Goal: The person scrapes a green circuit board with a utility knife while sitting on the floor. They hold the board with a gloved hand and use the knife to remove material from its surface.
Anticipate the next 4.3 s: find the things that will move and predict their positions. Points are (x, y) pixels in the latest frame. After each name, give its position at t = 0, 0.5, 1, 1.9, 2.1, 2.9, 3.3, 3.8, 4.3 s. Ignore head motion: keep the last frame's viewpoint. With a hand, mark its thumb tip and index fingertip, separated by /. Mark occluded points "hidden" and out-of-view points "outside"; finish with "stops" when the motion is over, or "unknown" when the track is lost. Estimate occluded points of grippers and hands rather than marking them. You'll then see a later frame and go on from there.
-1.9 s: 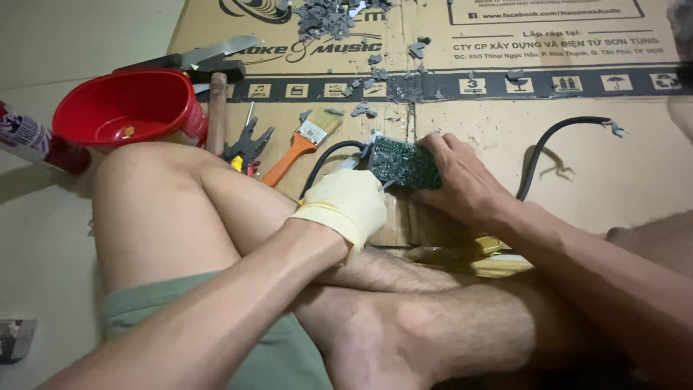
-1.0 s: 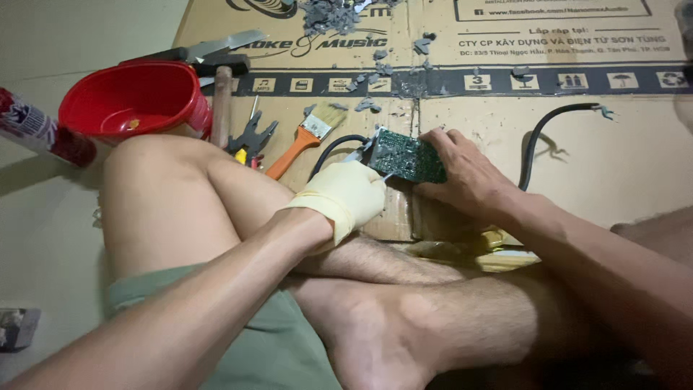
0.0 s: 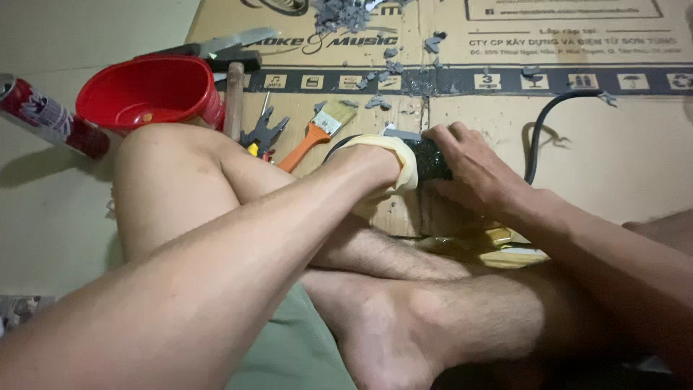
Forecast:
thin metal scraping tool: (400, 176) (401, 176) (406, 176) (404, 170) (403, 169) (406, 168) (402, 164) (393, 151) (390, 149)
left hand: (409, 177)/(401, 173) (395, 174)/(386, 182) (405, 180)/(395, 192) (402, 176)/(399, 188) (396, 183)/(392, 195) (388, 186)/(389, 181) (391, 178)/(388, 185) (399, 166)/(395, 176) (388, 164)/(388, 167)
right hand: (433, 184)/(428, 133) (427, 180)/(436, 134) (427, 179)/(434, 133) (419, 182)/(434, 141) (419, 183)/(435, 141) (420, 183)/(436, 141) (422, 183)/(435, 141) (419, 185)/(434, 142) (413, 173)/(435, 143)

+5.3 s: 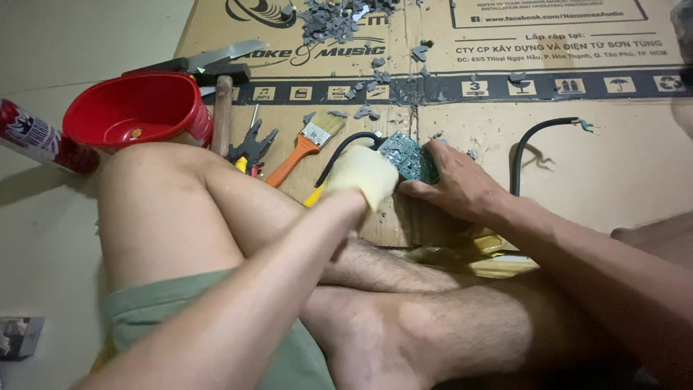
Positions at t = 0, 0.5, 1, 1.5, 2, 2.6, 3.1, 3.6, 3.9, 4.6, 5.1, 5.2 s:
left hand: (386, 174)/(387, 172) (383, 171)/(383, 177) (380, 164)/(378, 171) (359, 160)/(362, 175) (388, 172)/(382, 180) (378, 174)/(378, 178) (392, 166)/(393, 173) (391, 175)/(385, 181) (391, 178)/(382, 169) (393, 172)/(388, 183) (376, 169)/(380, 182) (377, 169)/(381, 182)

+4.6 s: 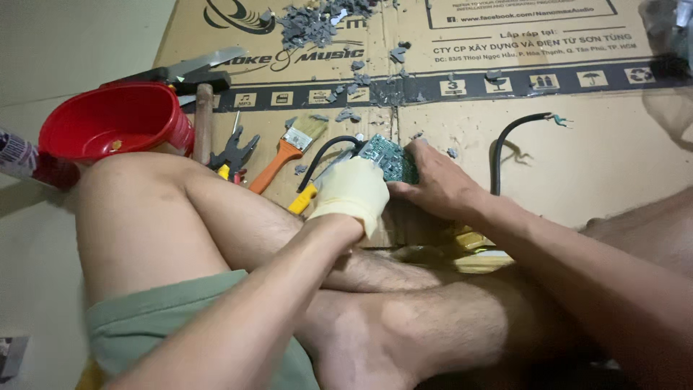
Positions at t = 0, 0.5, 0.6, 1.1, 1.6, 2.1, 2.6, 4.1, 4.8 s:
thin metal scraping tool: hidden hidden hidden (372, 186) (373, 186) (360, 172) (373, 182) (371, 180) hidden
left hand: (376, 173)/(372, 184) (359, 171)/(364, 184) (359, 171)/(365, 183) (377, 183)/(379, 192) (378, 184)/(379, 192) (364, 173)/(360, 178) (372, 176)/(369, 186) (369, 180)/(366, 183) (375, 186)/(378, 200)

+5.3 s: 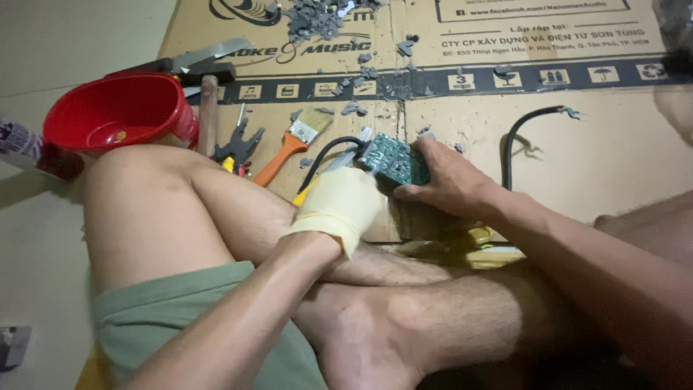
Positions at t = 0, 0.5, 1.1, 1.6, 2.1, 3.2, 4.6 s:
thin metal scraping tool: hidden (393, 182) hidden hidden hidden hidden (371, 172)
left hand: (377, 192)/(373, 203) (384, 186)/(377, 205) (404, 195)/(396, 215) (396, 191)/(394, 210) (390, 194)/(387, 205) (415, 189)/(405, 207) (366, 179)/(375, 177)
right hand: (394, 192)/(413, 149) (394, 186)/(410, 147) (423, 199)/(441, 165) (422, 201)/(439, 168) (423, 201)/(441, 167) (423, 195)/(440, 166) (394, 178)/(418, 147)

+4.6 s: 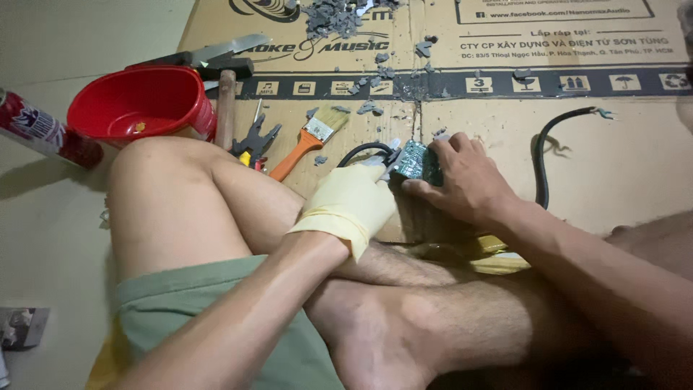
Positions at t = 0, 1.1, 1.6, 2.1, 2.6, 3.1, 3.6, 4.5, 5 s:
left hand: (380, 180)/(389, 179) (392, 176)/(390, 183) (437, 198)/(426, 207) (394, 175)/(380, 171) (379, 211)/(368, 187) (382, 190)/(376, 203) (386, 165)/(385, 185) (381, 173)/(384, 182) (383, 170)/(393, 178)
right hand: (407, 181)/(432, 150) (399, 184)/(437, 154) (419, 180)/(442, 164) (399, 193)/(428, 167) (405, 191)/(435, 160) (406, 193)/(436, 159) stops

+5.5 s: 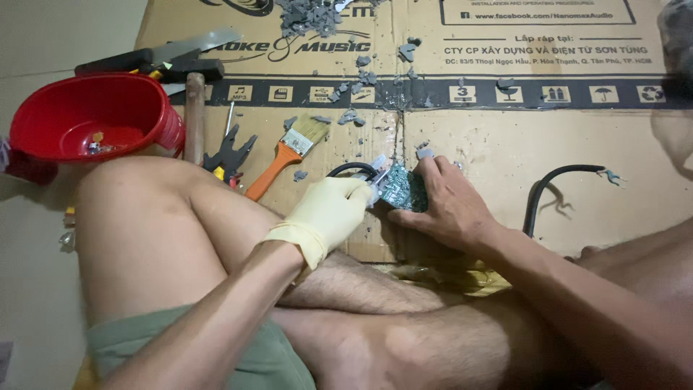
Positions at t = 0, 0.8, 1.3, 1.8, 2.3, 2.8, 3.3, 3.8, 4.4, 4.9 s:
green circuit board with black cables: (404, 187) (404, 189) (403, 189) (406, 190) (407, 192) (408, 188) (414, 161) (409, 176) (414, 179) (408, 186)
left hand: (365, 189)/(374, 194) (367, 191)/(370, 208) (367, 195)/(371, 210) (368, 192)/(365, 199) (364, 198)/(358, 205) (365, 196)/(362, 204) (360, 188)/(361, 197) (362, 183)/(364, 184) (369, 204)/(377, 192) (376, 201)/(389, 191)
right hand: (393, 217)/(417, 178) (392, 216)/(416, 178) (392, 217)/(416, 178) (392, 216)/(417, 178) (397, 216)/(414, 175) (399, 214)/(413, 173) (430, 155)/(436, 167) (410, 187)/(419, 169) (400, 201)/(437, 172) (382, 203)/(430, 181)

